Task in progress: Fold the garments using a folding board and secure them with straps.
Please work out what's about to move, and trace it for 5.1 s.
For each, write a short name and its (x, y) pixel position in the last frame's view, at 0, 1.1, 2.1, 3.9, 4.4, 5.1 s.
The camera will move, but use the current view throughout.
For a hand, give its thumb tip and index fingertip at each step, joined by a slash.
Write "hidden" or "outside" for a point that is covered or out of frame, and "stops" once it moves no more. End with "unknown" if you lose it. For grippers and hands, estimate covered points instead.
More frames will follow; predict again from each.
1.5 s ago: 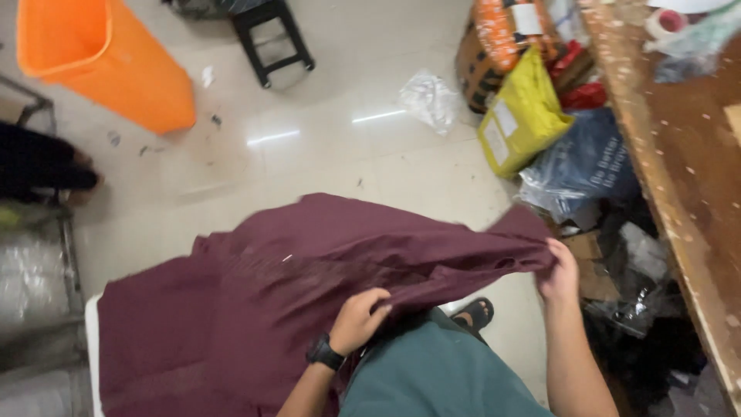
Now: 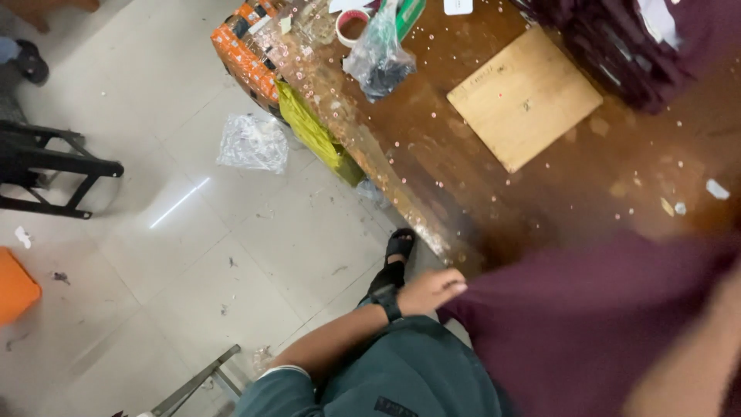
maroon short-sleeved shirt: (585, 324) (568, 242) (569, 247) (587, 265) (593, 273) (594, 276)
left hand: (464, 285)/(465, 287) (513, 189)/(509, 168) (513, 248)/(525, 231) (509, 249)/(519, 233) (514, 254)/(524, 237) (519, 258)/(527, 241)
right hand: (740, 240)/(725, 224) (596, 310)/(620, 303) (718, 319)/outside unknown

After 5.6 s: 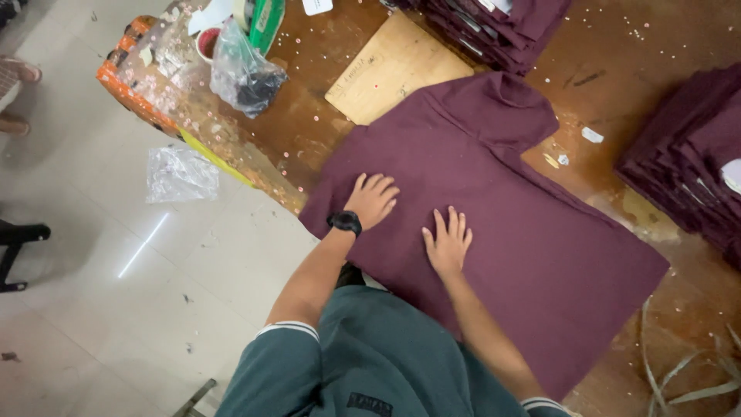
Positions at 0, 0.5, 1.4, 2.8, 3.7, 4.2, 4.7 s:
maroon short-sleeved shirt: (486, 226) (493, 220) (493, 220) (493, 220) (488, 246) (494, 247) (512, 230)
wooden folding board: (394, 67) (404, 60) (376, 150) (378, 175) (386, 159) stops
left hand: (393, 202)/(396, 190) (367, 83)/(340, 63) (317, 175)/(306, 158) (349, 215)/(358, 195) (325, 240)/(316, 220) (293, 267)/(293, 252) (389, 136)/(385, 118)
right hand: (426, 232)/(436, 212) (423, 221)/(437, 202) (432, 222)/(429, 208) (471, 403)/(473, 388) (457, 325)/(443, 314) (449, 352)/(447, 340) (587, 362)/(602, 368)

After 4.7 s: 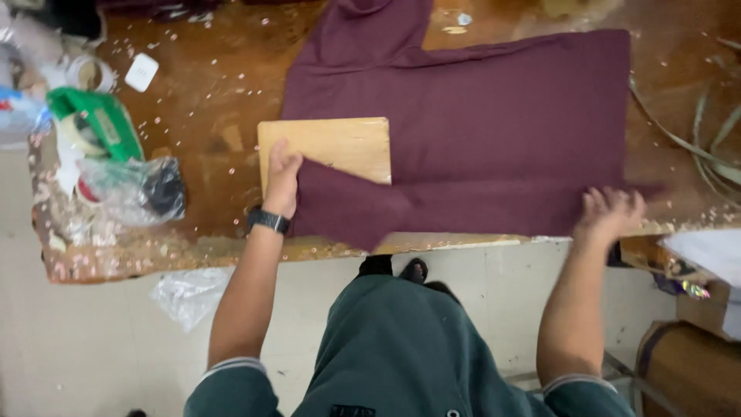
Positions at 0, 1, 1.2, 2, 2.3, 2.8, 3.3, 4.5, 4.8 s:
maroon short-sleeved shirt: (469, 139) (478, 120) (464, 128) (451, 174) (449, 179) (449, 168) (428, 174) (415, 173) (405, 179)
left hand: (298, 154)/(283, 139) (337, 41)/(318, 26) (343, 39)/(311, 45) (316, 190)/(312, 192) (316, 209)/(303, 198) (413, 213)/(406, 198) (576, 237)/(585, 213) (555, 215)/(553, 213) (475, 229)/(462, 229)
right hand: (617, 197)/(634, 191) (584, 57)/(588, 25) (568, 54)/(566, 28) (441, 163)/(445, 146) (403, 187)/(399, 173) (540, 158)/(547, 138) (614, 136)/(626, 119) (563, 132)/(559, 122) (522, 177)/(509, 171)

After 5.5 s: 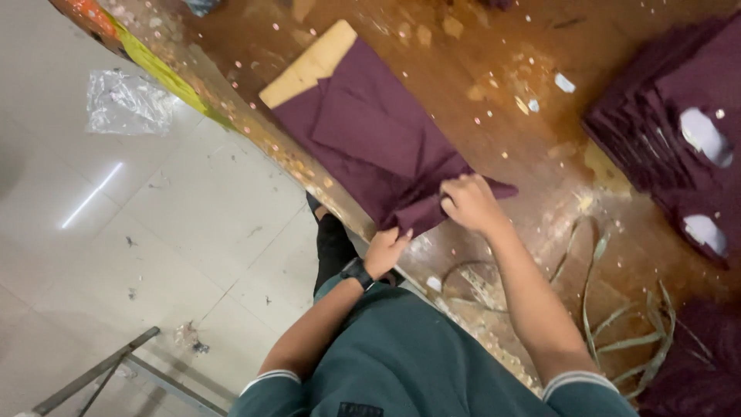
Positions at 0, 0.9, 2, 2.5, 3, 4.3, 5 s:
maroon short-sleeved shirt: (376, 145) (345, 111) (356, 119) (357, 115) (356, 108) (360, 114) (362, 154)
wooden folding board: (308, 65) (311, 60) (370, 193) (375, 197) (371, 195) (536, 157) (536, 157)
left hand: (412, 232)/(414, 231) (282, 97)/(277, 105) (310, 152)/(301, 150) (313, 151)/(306, 148) (298, 125)/(291, 121) (301, 132)/(288, 118) (328, 148)/(332, 135)
right hand: (442, 202)/(447, 200) (367, 61)/(389, 53) (413, 134)/(422, 135) (394, 119)/(400, 124) (419, 122)/(433, 114) (443, 190)/(448, 193) (395, 179)/(398, 174)

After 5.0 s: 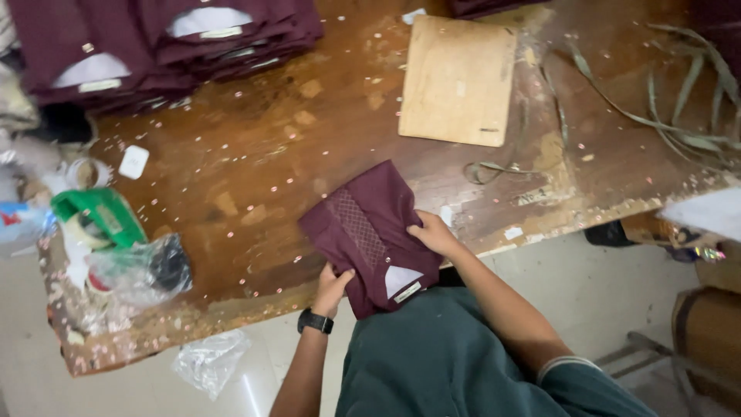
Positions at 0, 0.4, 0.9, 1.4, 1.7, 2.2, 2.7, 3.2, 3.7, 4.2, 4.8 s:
maroon short-sleeved shirt: (370, 237) (506, 165) (678, 90) outside outside stops
maroon short-sleeved shirt: hidden hidden hidden hidden hidden hidden outside outside outside outside (488, 253)
left hand: (353, 269)/(342, 255) (491, 183)/(477, 158) (676, 76)/(663, 52) outside outside (523, 197)/(506, 182) (500, 305)/(485, 297) outside outside outside (464, 370)/(467, 359)
right hand: (410, 229)/(407, 223) (568, 161)/(564, 156) outside outside outside (575, 195)/(559, 185) (563, 140)/(561, 133) outside outside outside (628, 237)/(631, 236)

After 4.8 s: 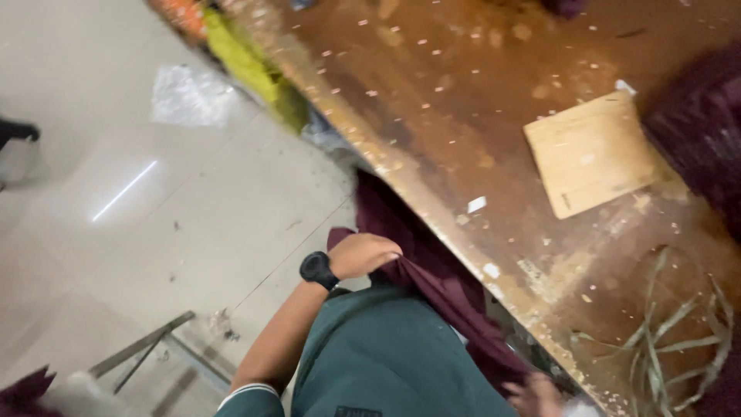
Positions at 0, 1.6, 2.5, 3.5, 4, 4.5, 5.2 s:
wooden folding board: (593, 154) (593, 154) (711, 272) (417, 128) (390, 53) (401, 73) (401, 73)
maroon short-sleeved shirt: (434, 284) (443, 177) (461, 164) (505, 151) (497, 176) (497, 176) (475, 191)
left hand: (396, 255)/(400, 257) (467, 45)/(473, 32) (524, 89)/(544, 76) (331, 24)/(340, 27) (328, 41)/(330, 31) (307, 84)/(308, 81) (304, 139)/(303, 140)
right hand: (530, 376)/(532, 377) (591, 234)/(601, 243) (718, 359)/(710, 354) (477, 128)/(479, 124) (414, 78)/(424, 70) (524, 321)/(534, 335) (481, 289)/(478, 277)

